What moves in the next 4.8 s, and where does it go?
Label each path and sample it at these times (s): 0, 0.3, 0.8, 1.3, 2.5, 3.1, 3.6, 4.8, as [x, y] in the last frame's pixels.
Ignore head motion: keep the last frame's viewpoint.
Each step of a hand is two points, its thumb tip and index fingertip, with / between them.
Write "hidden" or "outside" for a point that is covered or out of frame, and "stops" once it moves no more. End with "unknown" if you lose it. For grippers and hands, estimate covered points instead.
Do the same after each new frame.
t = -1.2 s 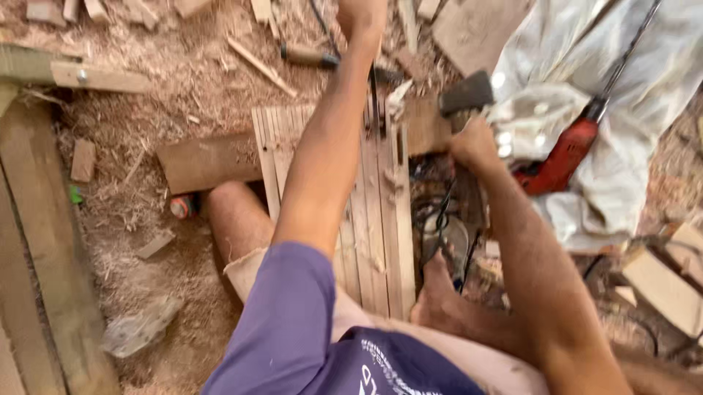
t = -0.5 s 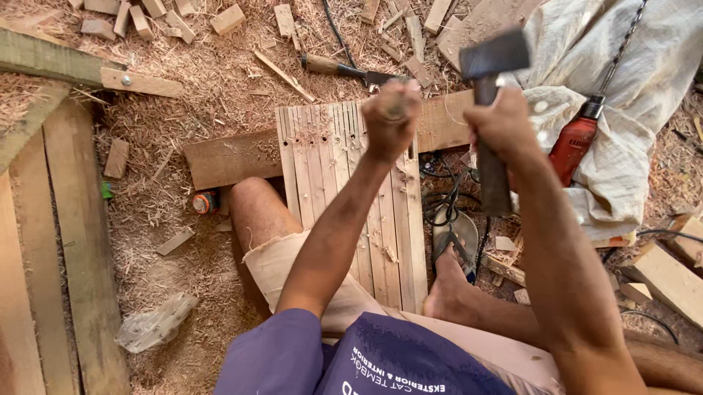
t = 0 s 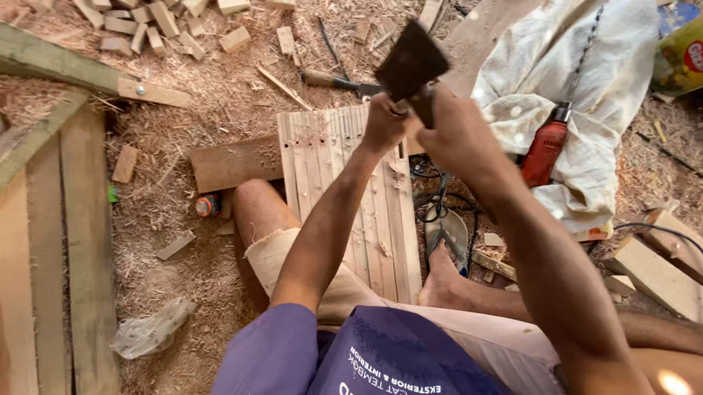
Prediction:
hatchet with dark wooden handle: [426, 101] [603, 79] [469, 123] [463, 115] [539, 72] [568, 33] [580, 66] [511, 7]
narrow chisel with wooden handle: [395, 111] [406, 113] [386, 71] [384, 144] [390, 103] [386, 88] [403, 99] [398, 75]
left hand: [423, 106]/[412, 116] [440, 108]/[411, 123] [403, 43]/[404, 60] [410, 127]/[398, 146] [409, 81]/[401, 100] [410, 64]/[406, 80] [427, 77]/[416, 95] [421, 45]/[419, 60]
right hand: [429, 128]/[438, 101] [474, 80]/[479, 77] [447, 140]/[457, 150] [443, 134]/[452, 139] [484, 84]/[508, 56] [477, 41]/outside [503, 57]/outside [465, 28]/[470, 13]

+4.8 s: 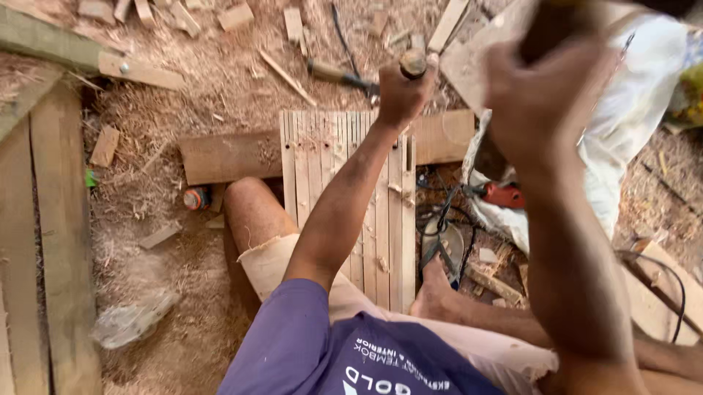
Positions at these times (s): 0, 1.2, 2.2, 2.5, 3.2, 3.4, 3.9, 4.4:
hatchet with dark wooden handle: [549, 49] [455, 83] [473, 136] [446, 173] [465, 135] [517, 118] [475, 107] [455, 119]
narrow chisel with wooden handle: [409, 79] [399, 86] [399, 86] [388, 92] [365, 118] [392, 134] [407, 116] [406, 116]
left hand: [437, 50]/[432, 66] [416, 47]/[418, 66] [411, 42]/[411, 55] [408, 53]/[407, 67] [392, 100]/[392, 116] [411, 110]/[408, 124] [434, 112]/[424, 122] [439, 113]/[420, 126]
right hand: [496, 62]/[504, 46] [453, 102]/[460, 84] [450, 142]/[457, 145] [425, 160]/[432, 174] [444, 140]/[452, 133] [491, 115]/[504, 100] [469, 144]/[479, 114] [455, 151]/[466, 116]

